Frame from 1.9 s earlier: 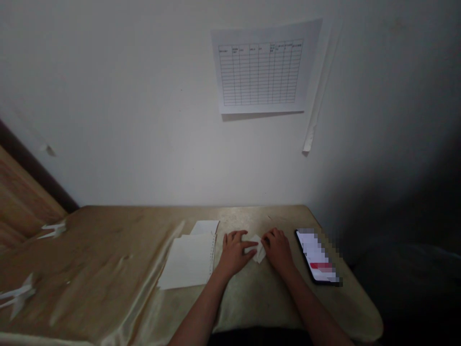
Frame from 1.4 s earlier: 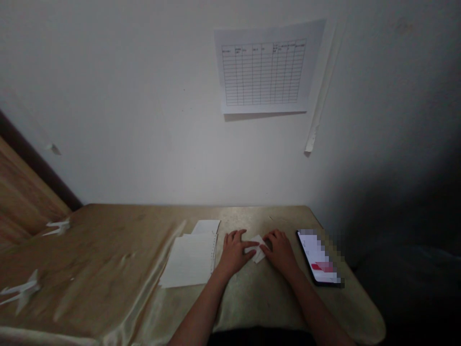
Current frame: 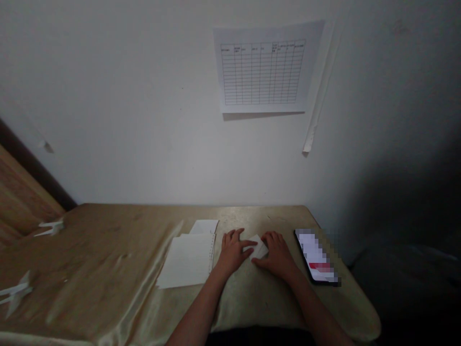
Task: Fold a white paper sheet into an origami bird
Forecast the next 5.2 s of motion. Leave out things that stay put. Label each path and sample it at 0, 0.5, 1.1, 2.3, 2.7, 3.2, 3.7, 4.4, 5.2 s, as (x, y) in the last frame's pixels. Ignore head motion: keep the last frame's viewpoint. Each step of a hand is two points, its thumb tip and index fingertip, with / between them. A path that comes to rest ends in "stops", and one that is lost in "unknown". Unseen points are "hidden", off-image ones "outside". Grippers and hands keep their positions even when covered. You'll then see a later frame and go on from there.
right hand: (256, 260)/(261, 243) (261, 250)/(261, 241) (263, 240)/(262, 240) (260, 253)/(260, 241) (258, 263)/(260, 241) (264, 260)/(257, 243) (259, 255)/(257, 251) (259, 249)/(257, 252) (259, 248)/(255, 248)

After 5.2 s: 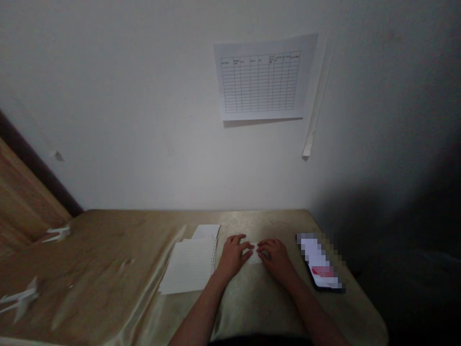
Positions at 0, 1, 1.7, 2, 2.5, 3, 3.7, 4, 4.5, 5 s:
right hand: (261, 253)/(257, 253) (261, 254)/(257, 253) (258, 254)/(257, 253) (258, 255)/(257, 252) (263, 256)/(256, 251) (271, 261)/(256, 251) (273, 261)/(256, 251) (274, 262)/(255, 250) (273, 260)/(256, 251) (262, 257)/(257, 251)

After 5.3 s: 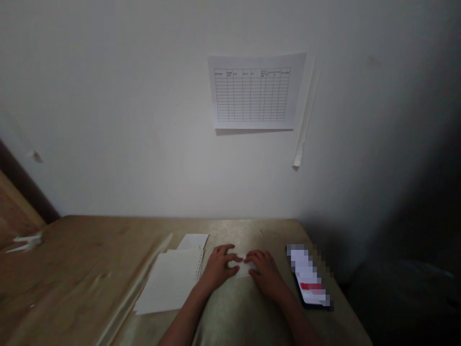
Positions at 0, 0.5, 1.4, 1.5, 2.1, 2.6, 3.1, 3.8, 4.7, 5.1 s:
small folded white paper: (243, 266) (242, 264) (243, 266) (243, 266) (244, 264) (244, 263) (243, 265) (243, 263) (245, 257) (243, 256)
right hand: (254, 271)/(244, 263) (258, 274)/(244, 262) (260, 274)/(244, 260) (261, 275)/(244, 260) (257, 272)/(245, 260) (252, 269)/(247, 256) (253, 271)/(246, 254) (253, 271)/(249, 250) (251, 264)/(247, 264) (251, 264)/(247, 268)

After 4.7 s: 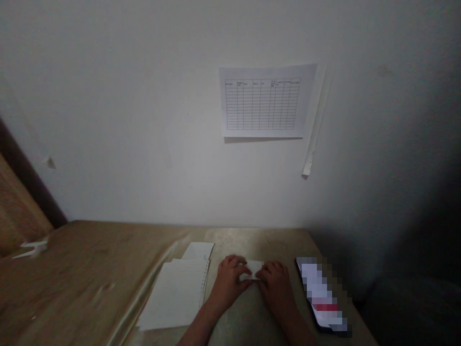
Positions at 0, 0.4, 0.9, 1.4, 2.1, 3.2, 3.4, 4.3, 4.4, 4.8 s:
left hand: (249, 282)/(252, 272) (246, 279)/(247, 279) (246, 277)/(245, 280) (245, 278)/(248, 273) (248, 276)/(249, 275) stops

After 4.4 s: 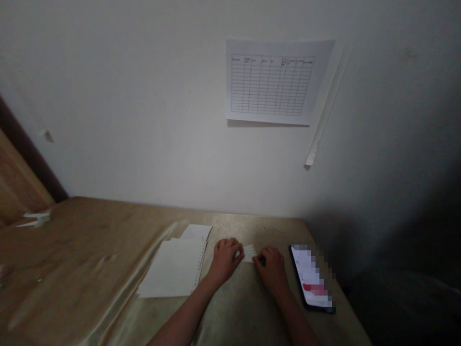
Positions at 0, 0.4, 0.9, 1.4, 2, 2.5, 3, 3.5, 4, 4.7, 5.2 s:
right hand: (257, 258)/(258, 262) (257, 258)/(258, 262) (257, 258)/(258, 261) (257, 258)/(258, 261) (256, 259)/(257, 261) (256, 258)/(257, 260) (255, 258)/(256, 260) (251, 259)/(256, 260) (258, 261)/(255, 258) (265, 263)/(254, 257) (256, 261)/(256, 258)

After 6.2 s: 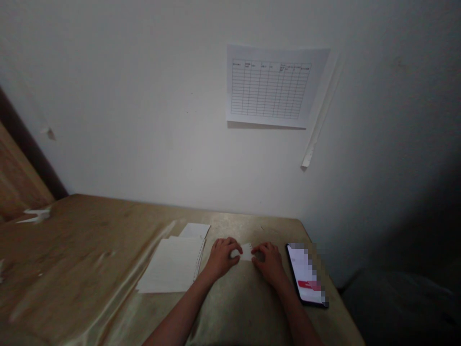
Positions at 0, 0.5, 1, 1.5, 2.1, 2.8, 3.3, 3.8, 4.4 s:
right hand: (256, 259)/(253, 253) (261, 262)/(252, 254) (264, 264)/(252, 255) (262, 261)/(251, 254) (262, 260)/(251, 255) (259, 259)/(251, 255) (259, 261)/(253, 245) (259, 263)/(250, 247) (260, 259)/(251, 252)

